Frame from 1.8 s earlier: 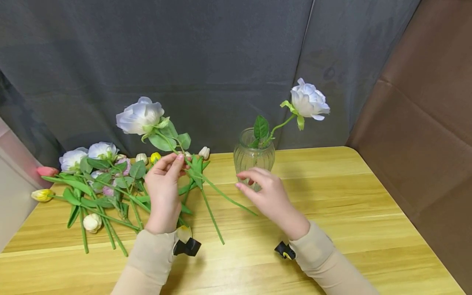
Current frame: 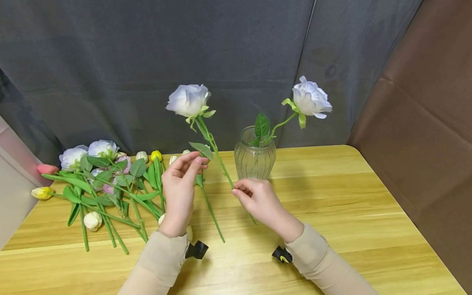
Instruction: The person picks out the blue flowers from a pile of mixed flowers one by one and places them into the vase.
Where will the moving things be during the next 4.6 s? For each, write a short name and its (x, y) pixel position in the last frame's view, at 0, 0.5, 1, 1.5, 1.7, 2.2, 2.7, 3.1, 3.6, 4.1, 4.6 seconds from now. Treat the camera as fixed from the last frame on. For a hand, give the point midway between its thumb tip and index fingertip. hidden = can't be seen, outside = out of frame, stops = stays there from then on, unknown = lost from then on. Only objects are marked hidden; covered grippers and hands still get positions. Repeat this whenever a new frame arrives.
pale blue rose with leafy stem: (209, 139) (237, 128) (265, 121) (304, 107) (315, 105) (341, 107) (355, 104) (361, 100) (365, 99) (364, 104) (355, 109)
left hand: (191, 155) (196, 159) (211, 166) (222, 170) (225, 170) (229, 171) (230, 169) (231, 163) (233, 159) stops
right hand: (223, 190) (229, 182) (238, 174) (259, 155) (266, 148) (277, 140) (285, 131) (289, 126) (294, 123) (291, 124) (278, 129)

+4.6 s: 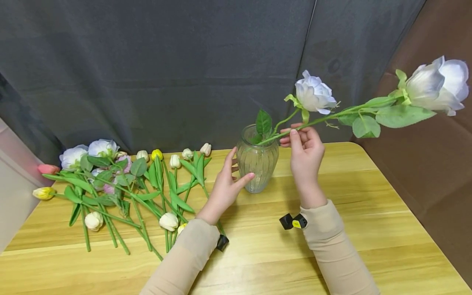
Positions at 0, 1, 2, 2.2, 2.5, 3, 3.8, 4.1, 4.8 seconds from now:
pale blue rose with leafy stem: (363, 107) (329, 103) (320, 94) (322, 96) (301, 92) (279, 104) stops
right hand: (281, 129) (262, 137) (259, 137) (260, 137) (257, 137) (253, 140) (264, 136) (264, 140) (259, 147)

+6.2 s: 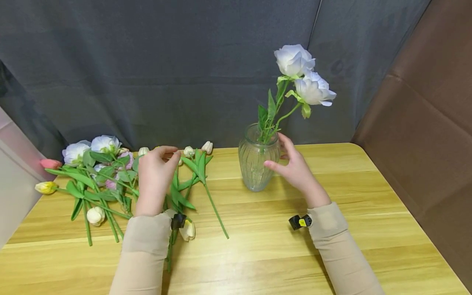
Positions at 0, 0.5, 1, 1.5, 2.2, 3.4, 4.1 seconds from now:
pale blue rose with leafy stem: (122, 171) (122, 171) (122, 171) (121, 166) (120, 172) (130, 164) (134, 154)
white tulip with green leaves: (147, 199) (147, 199) (147, 199) (147, 199) (148, 207) (161, 199) (159, 197)
left hand: (170, 149) (144, 152) (126, 163) (119, 171) (115, 189) (126, 176) (129, 162)

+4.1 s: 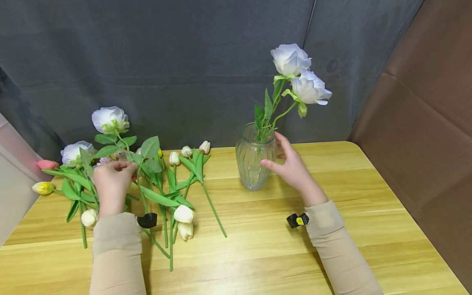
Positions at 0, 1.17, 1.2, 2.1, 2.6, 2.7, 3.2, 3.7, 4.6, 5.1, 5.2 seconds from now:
pale blue rose with leafy stem: (130, 154) (93, 141) (93, 141) (122, 141) (149, 137) (153, 136) (171, 137) (181, 136) (196, 132) (197, 135) (198, 136)
left hand: (126, 162) (101, 146) (100, 146) (125, 145) (149, 146) (152, 146) (168, 147) (178, 147) (194, 151) (199, 152) (200, 153)
right hand: (257, 146) (257, 146) (257, 146) (257, 145) (257, 145) (258, 145) (262, 143) (268, 139) (235, 164) (216, 182) (215, 184)

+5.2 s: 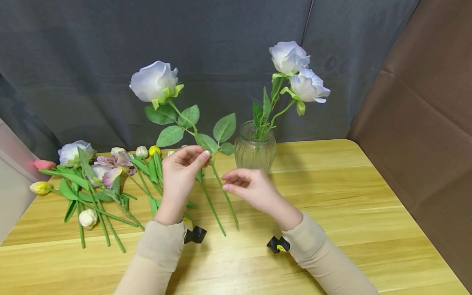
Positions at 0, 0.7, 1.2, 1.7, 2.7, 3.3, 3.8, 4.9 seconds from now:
pale blue rose with leafy stem: (196, 134) (206, 136) (212, 133) (229, 119) (278, 107) (323, 103) (350, 102) (380, 110)
left hand: (198, 152) (207, 155) (206, 153) (212, 154) (227, 155) (228, 156) stops
right hand: (213, 183) (213, 185) (216, 183) (225, 171) (241, 158) (261, 143) (278, 133) (295, 125)

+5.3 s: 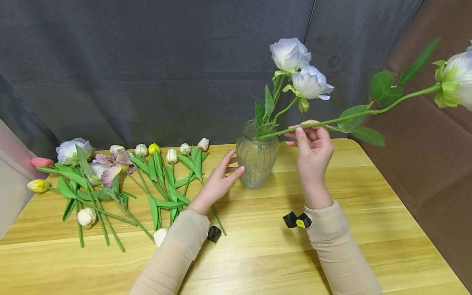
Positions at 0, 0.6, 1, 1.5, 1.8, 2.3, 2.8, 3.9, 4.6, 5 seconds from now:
pale blue rose with leafy stem: (373, 112) (364, 108) (334, 104) (310, 100) (299, 106) stops
left hand: (231, 157) (231, 157) (231, 157) (231, 158) (230, 158) (231, 158) (231, 158) (230, 160) (183, 149) (148, 148)
right hand: (287, 127) (283, 127) (269, 131) (261, 136) (260, 135) (261, 135) (259, 145) stops

